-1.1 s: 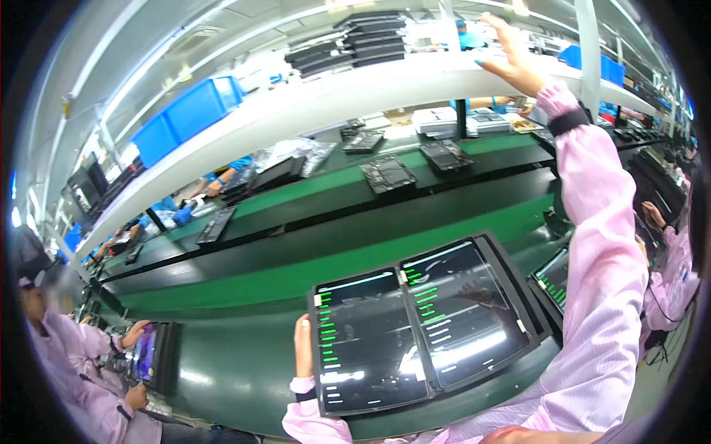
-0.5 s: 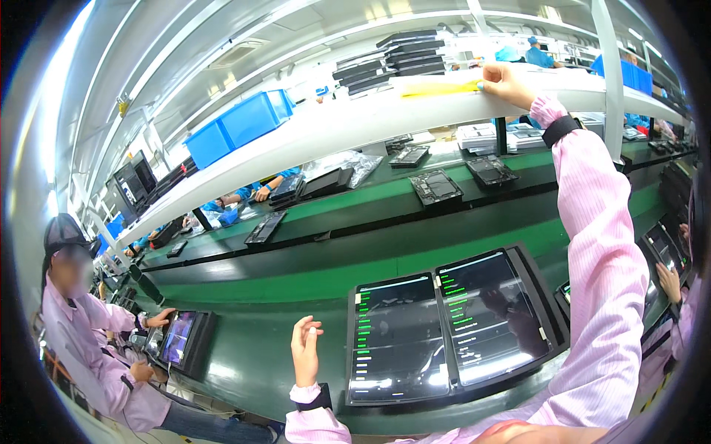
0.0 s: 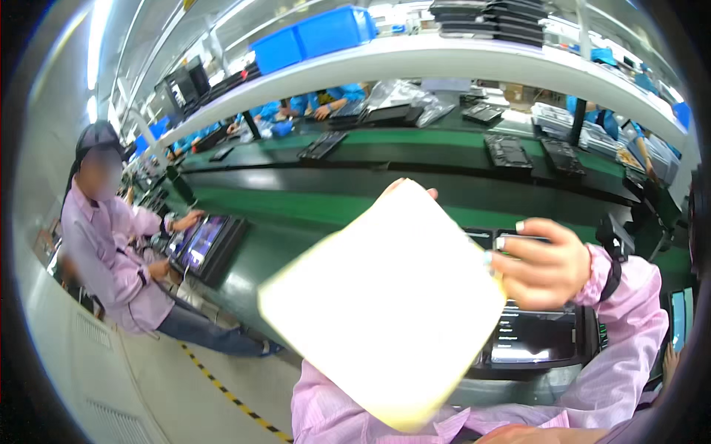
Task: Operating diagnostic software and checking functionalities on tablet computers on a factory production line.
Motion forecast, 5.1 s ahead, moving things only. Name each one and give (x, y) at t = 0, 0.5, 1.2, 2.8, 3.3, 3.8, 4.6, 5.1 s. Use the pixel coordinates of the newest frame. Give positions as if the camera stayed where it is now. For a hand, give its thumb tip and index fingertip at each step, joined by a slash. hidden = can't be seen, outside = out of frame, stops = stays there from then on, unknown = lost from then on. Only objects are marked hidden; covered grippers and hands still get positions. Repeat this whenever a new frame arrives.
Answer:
yellow sticker sheet: (383, 302) (478, 286) (477, 269) (476, 230) (493, 215) (474, 235) hidden hidden
small white label sticker: hidden (445, 349) (428, 320) (470, 255) (471, 263) (472, 265) hidden hidden
left hand: (386, 242)/(407, 192) (433, 263)/(441, 248) (438, 263)/(447, 245) (457, 263)/(470, 237) (459, 264)/(459, 228) (469, 277)/(455, 232) (433, 348)/(432, 309) (466, 389)/(479, 377)
right hand: (522, 261)/(521, 264) (546, 232)/(541, 215) (521, 233)/(516, 203) (482, 273)/(488, 245) (483, 279)/(484, 255) (489, 279)/(489, 263) (602, 181)/(603, 162) (593, 229)/(591, 207)

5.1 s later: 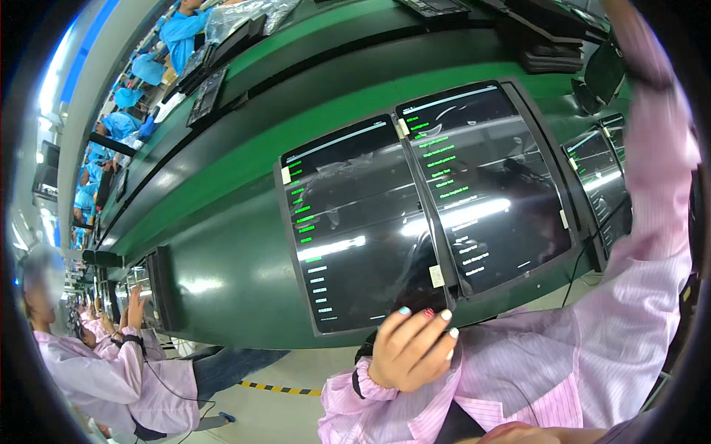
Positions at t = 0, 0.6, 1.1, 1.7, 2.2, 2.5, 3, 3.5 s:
left hand: (445, 345)/(452, 330) (475, 347)/(479, 334) (475, 346)/(478, 332) (474, 325)/(477, 305) (486, 310)/(476, 286) (356, 359)/(323, 333) (289, 326)/(273, 303) (284, 327)/(282, 294)
right hand: (560, 81)/(540, 42) (581, 204)/(593, 155) (581, 258)/(584, 242) (511, 326)/(489, 288) (610, 214)/(617, 179) (582, 190)/(569, 179) (564, 200)/(556, 156) (579, 217)/(569, 197)

